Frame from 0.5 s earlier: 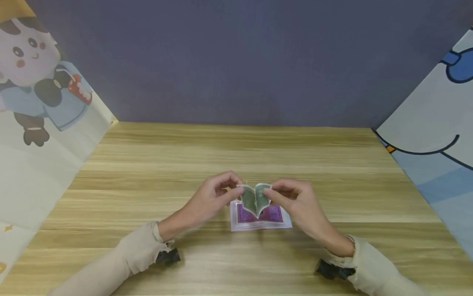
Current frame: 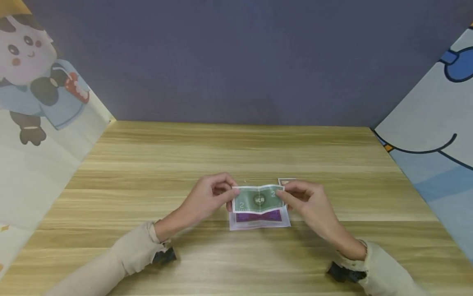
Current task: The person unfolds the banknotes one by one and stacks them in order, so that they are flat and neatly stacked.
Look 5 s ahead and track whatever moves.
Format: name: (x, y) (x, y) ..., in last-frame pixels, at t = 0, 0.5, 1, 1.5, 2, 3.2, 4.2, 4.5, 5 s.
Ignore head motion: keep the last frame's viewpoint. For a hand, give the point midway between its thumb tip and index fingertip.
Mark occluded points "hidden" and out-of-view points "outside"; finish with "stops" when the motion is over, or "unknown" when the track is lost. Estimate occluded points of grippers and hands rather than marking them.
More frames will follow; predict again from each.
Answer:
green banknote: (259, 199) (258, 200) (259, 207) (260, 211) stops
tan-brown banknote: (287, 183) (287, 183) (287, 183) (287, 183) (287, 183) (294, 184) (278, 186) (271, 194) (270, 192)
left hand: (240, 194) (239, 197) (240, 206) (240, 209) (239, 208) (240, 208) (252, 197) (262, 198) (260, 198)
right hand: (281, 195) (280, 199) (277, 205) (277, 208) (279, 206) (299, 181) (284, 181) (276, 189) (278, 179)

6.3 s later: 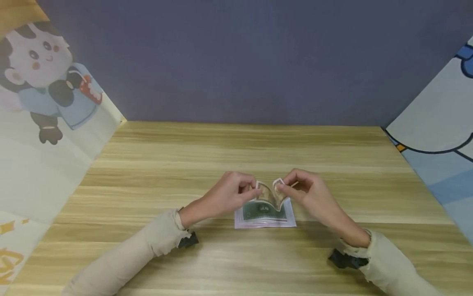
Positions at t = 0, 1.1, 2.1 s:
tan-brown banknote: (271, 196) (266, 203) (263, 209)
left hand: (260, 197) (245, 208) (242, 216)
right hand: (282, 189) (286, 203) (286, 210)

